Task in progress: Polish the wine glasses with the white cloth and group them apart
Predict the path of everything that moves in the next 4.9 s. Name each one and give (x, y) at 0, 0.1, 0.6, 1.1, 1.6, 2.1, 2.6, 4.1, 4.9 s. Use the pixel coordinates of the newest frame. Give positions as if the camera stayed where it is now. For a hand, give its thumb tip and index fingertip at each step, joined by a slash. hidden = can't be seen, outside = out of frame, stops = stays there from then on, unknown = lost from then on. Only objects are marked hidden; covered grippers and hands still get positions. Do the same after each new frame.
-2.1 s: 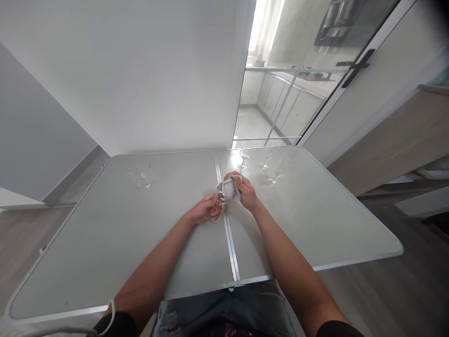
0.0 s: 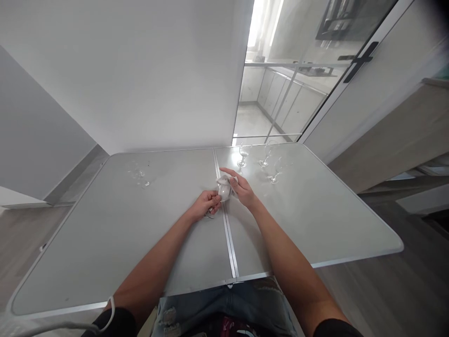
white cloth: (225, 185) (227, 186) (226, 180) (224, 184) (221, 187) (219, 183) (225, 186) (209, 192) (211, 195)
clear wine glass: (221, 194) (222, 194) (217, 186) (219, 190) (224, 183) (220, 180) (222, 181) (202, 182) (202, 185)
left hand: (222, 196)/(219, 204) (222, 196)/(221, 203) (214, 190)/(220, 186) (219, 199)/(220, 207) (220, 201)/(215, 205) (218, 199)/(215, 208) (222, 199)/(217, 208) (209, 189)/(206, 176) (200, 185)/(202, 178)
right hand: (231, 177)/(221, 170) (235, 174)/(224, 171) (241, 168)/(230, 168) unknown

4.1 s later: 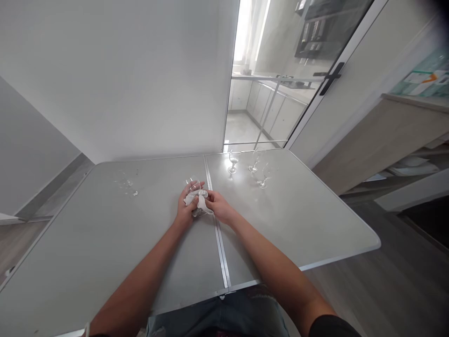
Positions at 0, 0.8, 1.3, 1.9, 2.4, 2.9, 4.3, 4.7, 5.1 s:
white cloth: (199, 200) (202, 203) (201, 202) (205, 206) (207, 191) (215, 194) (214, 193) (214, 195) (217, 191)
left hand: (199, 197)/(197, 183) (191, 193)/(193, 186) (191, 193)/(193, 185) (190, 195)/(197, 185) (183, 191)/(180, 181) (198, 195)/(189, 183) (200, 198)/(191, 185) (198, 197)/(189, 185) (192, 192)/(182, 183)
right hand: (200, 200)/(196, 198) (200, 199)/(201, 203) (202, 204)/(202, 203) (205, 196)/(207, 201) (209, 187)/(210, 188) (209, 193)/(214, 188) (211, 191)/(212, 187) (212, 192)/(215, 193) (217, 184)/(217, 191)

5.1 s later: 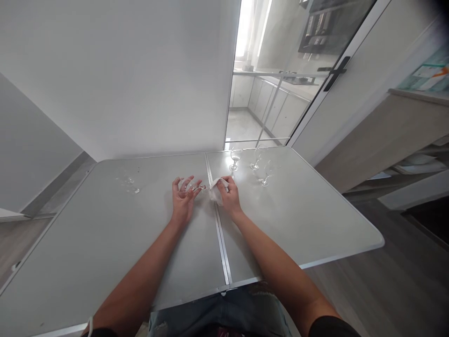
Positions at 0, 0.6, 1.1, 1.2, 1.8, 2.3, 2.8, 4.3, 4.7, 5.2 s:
white cloth: (218, 189) (209, 201) (239, 188) (240, 188) (238, 187) (228, 211) (215, 214) (213, 188) (217, 184) (205, 189)
clear wine glass: (191, 186) (198, 192) (243, 177) (245, 176) stops
clear wine glass: (130, 183) (130, 183) (130, 183) (130, 183) (130, 183) (130, 183) (130, 183) (181, 184) (195, 190) (192, 189)
left hand: (193, 190)/(183, 180) (206, 201)/(196, 184) (203, 195)/(198, 185) (203, 195)/(199, 186) (198, 190)/(198, 186) (180, 184)/(177, 186) (129, 192)/(114, 192) (188, 192)/(179, 178) (200, 199)/(197, 183) (200, 199)/(195, 182)
right hand: (218, 182)/(218, 189) (208, 197)/(205, 193) (239, 178)/(239, 182) (241, 179)/(241, 183) (240, 180)/(242, 179) (220, 202)/(228, 205) (206, 210)/(218, 208) (217, 181)/(218, 185) (214, 182)/(213, 190) (206, 195)/(207, 177)

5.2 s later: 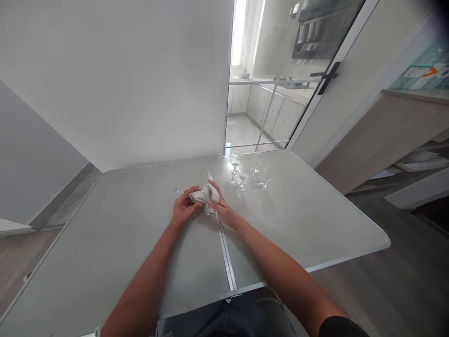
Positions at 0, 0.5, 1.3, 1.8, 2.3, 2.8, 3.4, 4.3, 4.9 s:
right hand: (208, 201)/(208, 183) (201, 210)/(197, 188) (205, 202)/(203, 185) (214, 193)/(208, 183) (212, 193)/(205, 189) (209, 199)/(203, 190) (210, 197)/(204, 186) (208, 200)/(203, 188) (205, 203)/(200, 189)

